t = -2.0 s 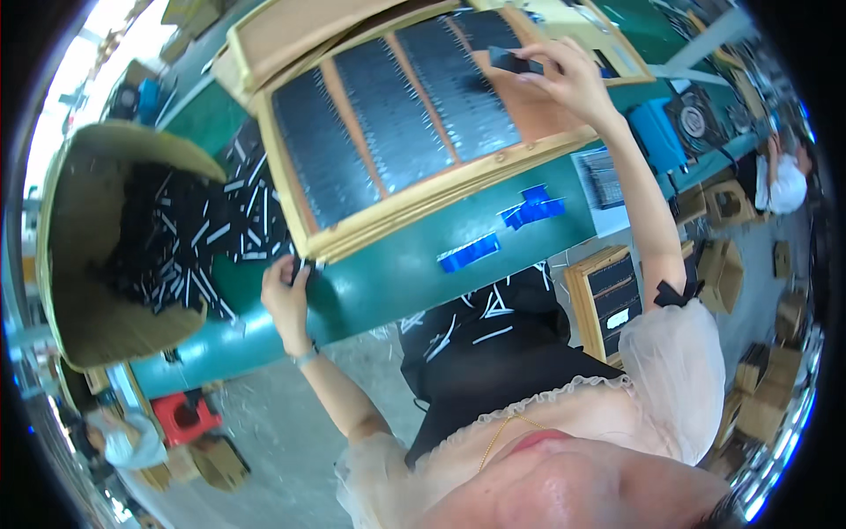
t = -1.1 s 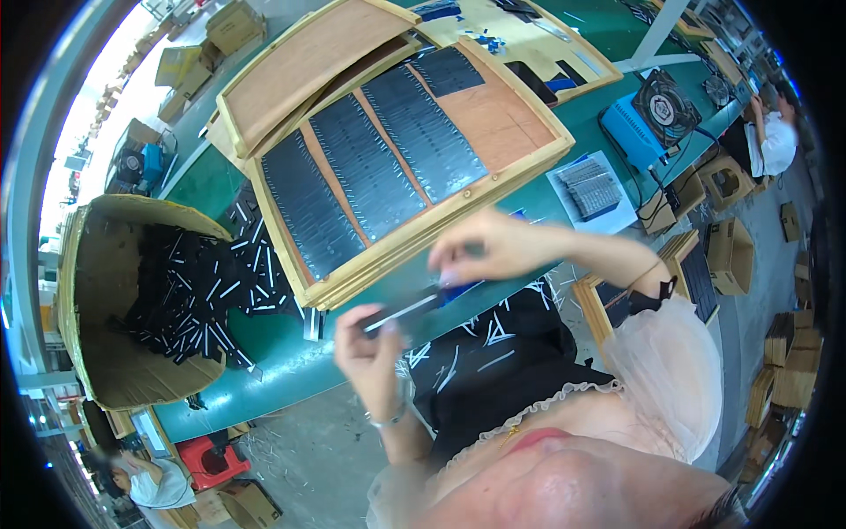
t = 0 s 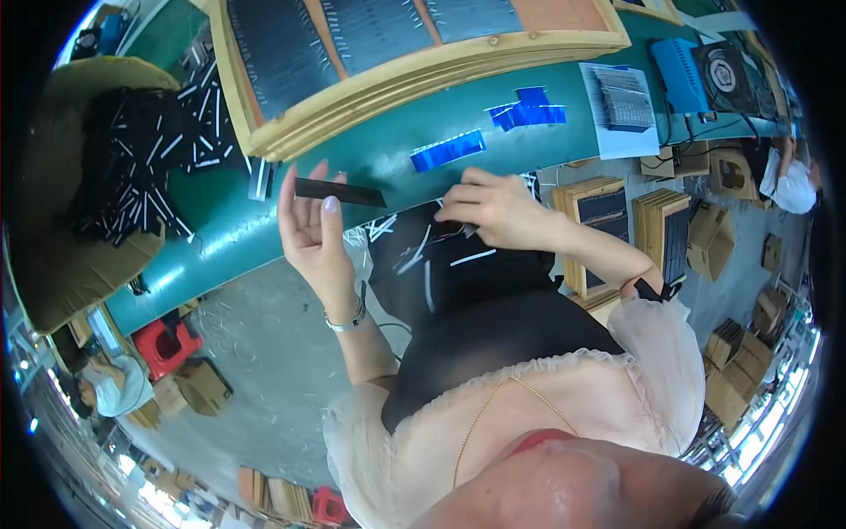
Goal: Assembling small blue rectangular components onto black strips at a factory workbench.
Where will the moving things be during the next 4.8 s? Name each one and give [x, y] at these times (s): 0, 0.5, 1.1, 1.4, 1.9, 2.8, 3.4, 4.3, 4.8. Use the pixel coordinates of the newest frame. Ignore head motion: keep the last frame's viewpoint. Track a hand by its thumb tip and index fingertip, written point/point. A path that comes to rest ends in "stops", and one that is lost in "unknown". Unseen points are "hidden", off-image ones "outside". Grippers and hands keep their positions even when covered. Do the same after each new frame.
black backing strip: [340, 193] [357, 197] [364, 208] [365, 208] [365, 210] [367, 210] [372, 215] [426, 172] [424, 180]
blue cell strip: [447, 151] [443, 157] [489, 134] [520, 115] [522, 111] hidden hidden hidden hidden
blue cell strip: hidden hidden [444, 155] [444, 155] [445, 154] [511, 115] stops
blue cell strip: hidden hidden hidden hidden hidden [444, 154] [447, 154] [438, 186] [427, 182]
small blade with green wrapped handle: hidden [490, 155] [489, 156] [489, 156] [489, 156] [489, 156] [490, 156] [529, 188] [516, 174]
left hand: [331, 199]/[291, 170] [352, 204]/[314, 173] [357, 221]/[335, 190] [358, 220]/[338, 188] [359, 224]/[335, 192] [361, 223]/[340, 190] [365, 225]/[343, 193] [424, 208]/[389, 172] [422, 205]/[382, 169]
right hand: [476, 217]/[448, 218] [462, 165]/[448, 132] [511, 146]/[503, 110] [531, 133]/[527, 95] [461, 168]/[443, 128] [529, 135]/[526, 88] [462, 165]/[444, 127] [466, 198]/[455, 151] [450, 194]/[435, 134]

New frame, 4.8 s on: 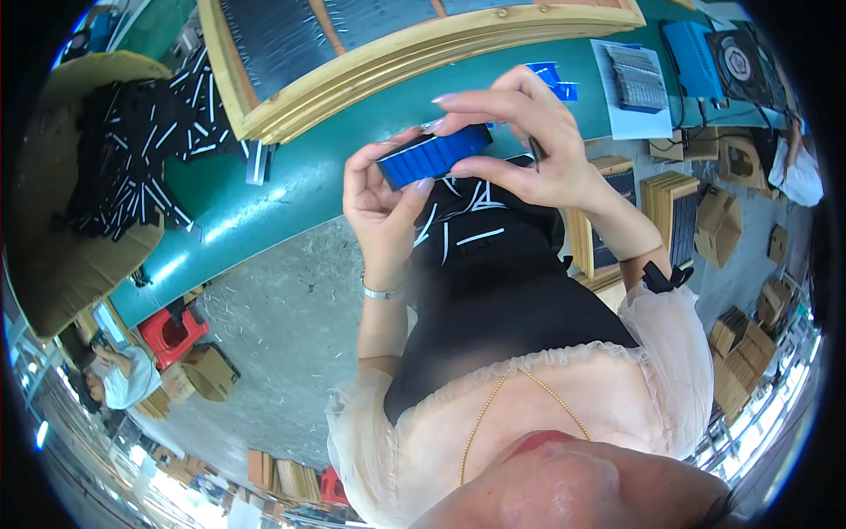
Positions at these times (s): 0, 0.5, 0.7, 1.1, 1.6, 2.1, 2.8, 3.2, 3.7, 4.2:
black backing strip: [434, 153] [436, 155] [435, 156] [435, 156] [442, 157] [450, 160] [437, 156] [430, 158] outside outside
black backing strip: hidden hidden hidden hidden hidden hidden hidden hidden [258, 157] [242, 172]
small blade with green wrapped handle: [535, 149] [535, 151] [535, 151] [528, 149] [535, 160] [531, 161] [521, 123] [520, 130] hidden hidden
left hand: [431, 181]/[387, 143] [429, 183]/[383, 144] [431, 185]/[384, 146] [430, 187]/[383, 147] [370, 171]/[381, 156] [395, 171]/[396, 158] [386, 176]/[385, 168] [386, 169]/[349, 151] [278, 168]/[263, 167] [252, 182]/[250, 178]
right hand: [462, 169]/[446, 103] [460, 173]/[442, 104] [461, 172]/[442, 104] [462, 172]/[441, 107] [477, 167]/[458, 105] [477, 172]/[457, 117] [455, 128]/[466, 92] [465, 138]/[470, 139] [509, 64]/[514, 27] outside

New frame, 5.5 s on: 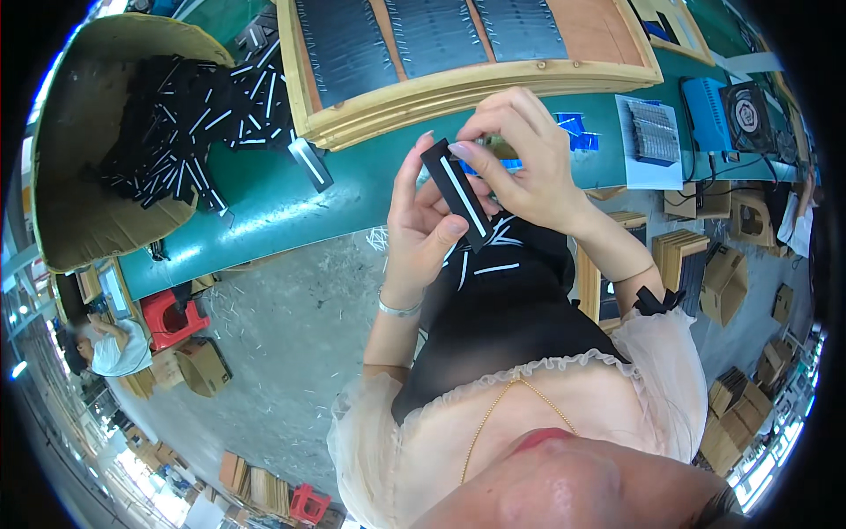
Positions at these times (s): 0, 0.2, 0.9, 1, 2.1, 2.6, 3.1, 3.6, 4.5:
black backing strip: [459, 194] [465, 204] [404, 189] [410, 192] [467, 178] [469, 178] [474, 182] stops
blue cell strip: [500, 165] [497, 165] [489, 163] [489, 164] [484, 192] [486, 192] [483, 194] [473, 190] [471, 190]
small blade with green wrapped handle: [502, 151] [504, 166] [527, 171] [525, 171] [563, 200] [565, 202] [562, 203] [552, 195] [554, 194]
white adhesive liner: [463, 196] [473, 216] hidden hidden hidden hidden hidden hidden hidden
left hand: [464, 224]/[422, 136] [461, 220]/[420, 143] [394, 200]/[365, 164] [402, 204]/[378, 168] [475, 215]/[448, 174] [476, 216]/[449, 174] [479, 217]/[450, 174] [473, 220]/[438, 174] [472, 221]/[436, 173]
right hand: [461, 146]/[471, 136] [460, 179]/[479, 160] [501, 175]/[493, 141] [500, 176]/[491, 142] [506, 208]/[499, 165] [507, 209]/[500, 168] [504, 212]/[498, 164] [493, 208]/[483, 156] [502, 207]/[494, 152]

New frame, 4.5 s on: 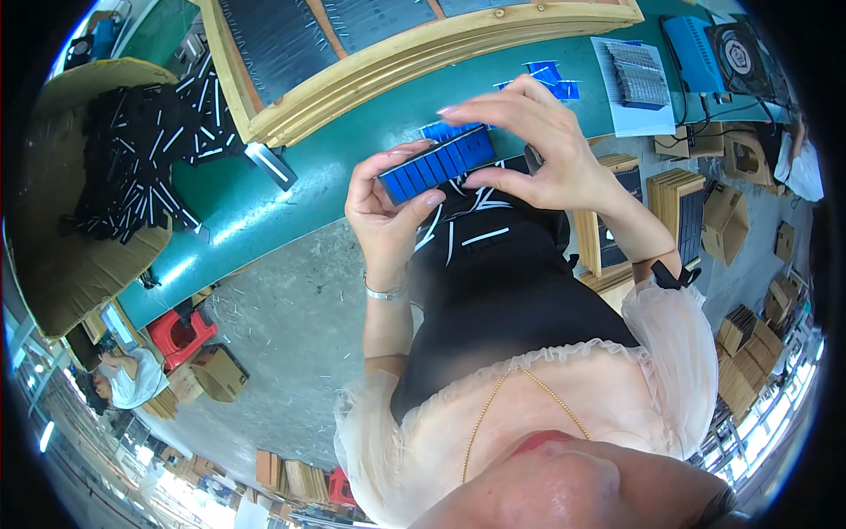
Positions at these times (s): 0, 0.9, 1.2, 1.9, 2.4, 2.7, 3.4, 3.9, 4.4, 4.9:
black backing strip: [436, 164] [429, 158] [407, 170] outside outside outside hidden hidden hidden hidden
black backing strip: [271, 167] [271, 167] [271, 167] [267, 172] [242, 194] [391, 152] [406, 166] [339, 170] [370, 172] [438, 150]
blue cell strip: [452, 128] [452, 128] [452, 128] [452, 128] [452, 128] [452, 128] [452, 128] [452, 128] [457, 126] [448, 159]
small blade with green wrapped handle: [533, 159] [510, 125] [513, 143] [515, 98] [515, 67] [514, 50] hidden hidden [502, 128] [537, 167]
white adhesive liner: [271, 167] [271, 167] [271, 167] [269, 170] [242, 194] [391, 152] [409, 166] hidden hidden hidden
left hand: [444, 199]/[395, 153] [380, 179]/[373, 168] [381, 178]/[356, 164] [287, 174]/[254, 177] [265, 199]/[234, 200] [385, 182]/[328, 148] [397, 185]/[347, 128] [335, 178]/[291, 156] [362, 179]/[332, 149] [433, 183]/[401, 143]
right hand: [474, 180]/[454, 120] [455, 124]/[468, 108] [460, 163]/[458, 148] outside outside [464, 52]/[466, 54] [454, 158]/[463, 143] [479, 191]/[471, 176] [472, 137]/[455, 100] [475, 173]/[460, 129]

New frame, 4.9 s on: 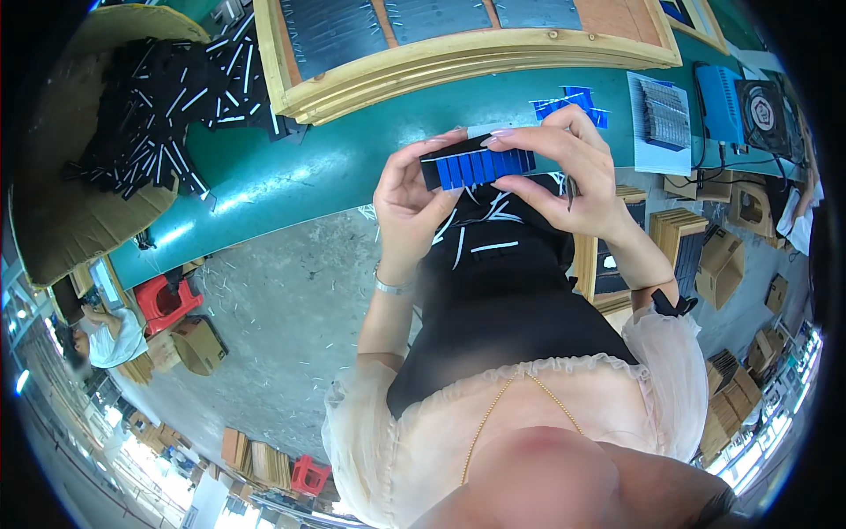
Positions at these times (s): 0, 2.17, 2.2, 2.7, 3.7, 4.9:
small blade with green wrapped handle: [570, 189] [572, 179] [572, 178] [574, 180] [588, 181] [547, 202]
left hand: [462, 187]/[438, 142] [470, 190]/[437, 143] [470, 190]/[438, 143] [474, 192]/[441, 144] [442, 181]/[434, 141] [432, 177]/[440, 153]
right hand: [507, 185]/[505, 140] [496, 191]/[492, 127] [496, 191]/[493, 127] [498, 190]/[495, 130] [523, 182]/[515, 124] [499, 194]/[488, 186]

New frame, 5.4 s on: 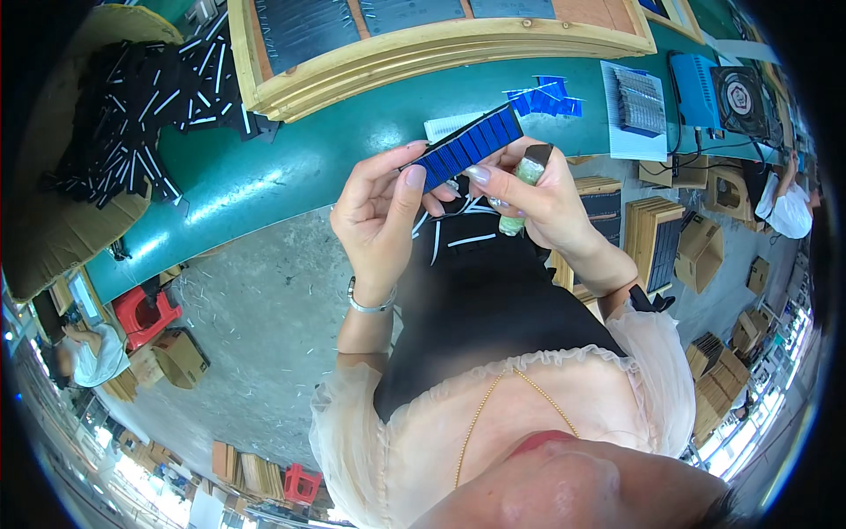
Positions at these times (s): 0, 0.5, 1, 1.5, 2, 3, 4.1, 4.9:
black backing strip: [464, 148] [457, 143] [452, 146] [484, 114] [570, 70] outside stops
blue cell strip: [465, 149] [458, 144] [455, 147] [493, 113] [588, 67] hidden hidden hidden
small blade with green wrapped handle: [524, 186] [524, 186] [547, 119] [585, 132] [649, 92] outside outside [411, 134]
left hand: [413, 169]/[415, 144] [412, 171]/[409, 148] [410, 168]/[409, 149] [428, 117]/[383, 82] [514, 39]/[530, 24] outside outside [253, 156]/[239, 157]
right hand: [478, 175]/[472, 171] [482, 178]/[478, 152] [471, 118]/[508, 53] [535, 102]/[529, 108] [574, 97]/[603, 38] outside outside [370, 155]/[371, 153]

